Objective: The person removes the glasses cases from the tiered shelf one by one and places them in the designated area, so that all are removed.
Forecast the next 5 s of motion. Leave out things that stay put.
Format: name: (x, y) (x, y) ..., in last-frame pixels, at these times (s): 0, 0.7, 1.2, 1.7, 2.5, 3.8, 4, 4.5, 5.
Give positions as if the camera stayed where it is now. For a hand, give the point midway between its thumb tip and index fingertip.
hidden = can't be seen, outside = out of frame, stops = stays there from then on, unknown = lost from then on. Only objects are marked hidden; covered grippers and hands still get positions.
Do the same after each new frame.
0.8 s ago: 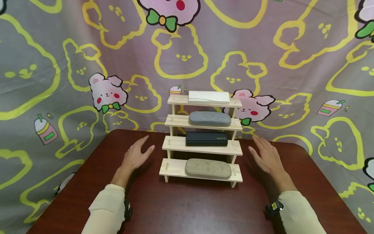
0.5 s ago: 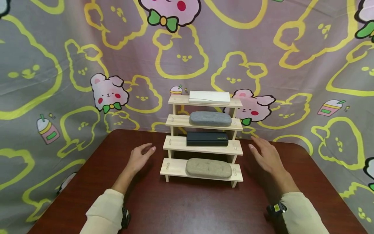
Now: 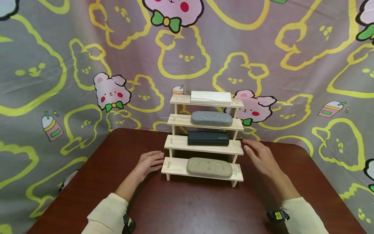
left hand: (161, 154) (167, 164) stops
right hand: (244, 144) (234, 157) (228, 165) (226, 168) (223, 171) (221, 171) (221, 171) (221, 171) (224, 170)

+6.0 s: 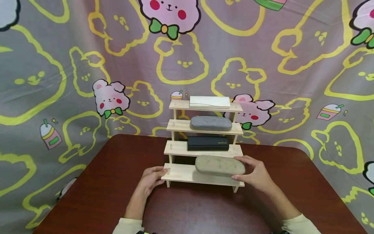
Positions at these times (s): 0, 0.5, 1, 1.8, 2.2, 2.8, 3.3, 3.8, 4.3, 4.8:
beige oval glasses case: (220, 166) (223, 162) (226, 157) (230, 148) (235, 144) (244, 139) (251, 135) (260, 132) (270, 131) (275, 133)
right hand: (232, 167) (236, 164) (239, 158) (244, 151) (249, 147) (259, 143) (266, 141) (274, 139) (282, 139) (287, 139)

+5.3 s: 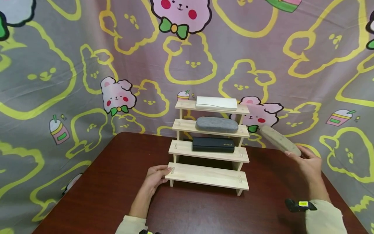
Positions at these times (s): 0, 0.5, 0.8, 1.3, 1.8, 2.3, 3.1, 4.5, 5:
beige oval glasses case: (280, 141) (279, 143) (281, 147) (279, 150) (280, 154) stops
right hand: (292, 149) (292, 152) (294, 156) (293, 159) (295, 161) (296, 162) (298, 164) (295, 154) (289, 145)

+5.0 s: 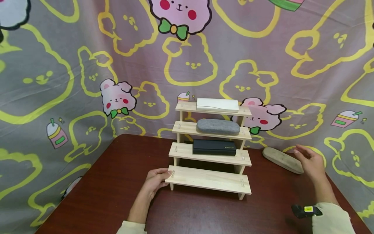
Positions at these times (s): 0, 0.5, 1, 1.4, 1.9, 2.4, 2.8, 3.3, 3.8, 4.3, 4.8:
right hand: (293, 148) (286, 141) (279, 139) (274, 139) (268, 139) (256, 142) (249, 145) (241, 147) (238, 148) (235, 147) (230, 146)

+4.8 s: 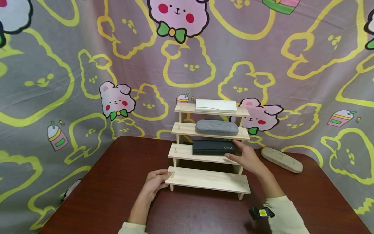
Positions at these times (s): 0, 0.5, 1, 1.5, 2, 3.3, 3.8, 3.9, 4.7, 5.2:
right hand: (229, 146) (228, 148) (227, 150) (227, 151) (227, 152) (229, 152) (231, 153) (231, 152) (234, 152) (236, 151)

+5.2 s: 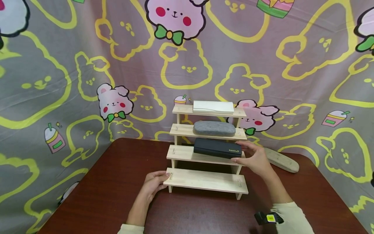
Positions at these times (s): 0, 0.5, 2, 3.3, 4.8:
black rectangular glasses case: (217, 148) (221, 147) (233, 144) (249, 142) (267, 144)
right hand: (234, 151) (237, 150) (251, 147) (267, 148) (285, 154)

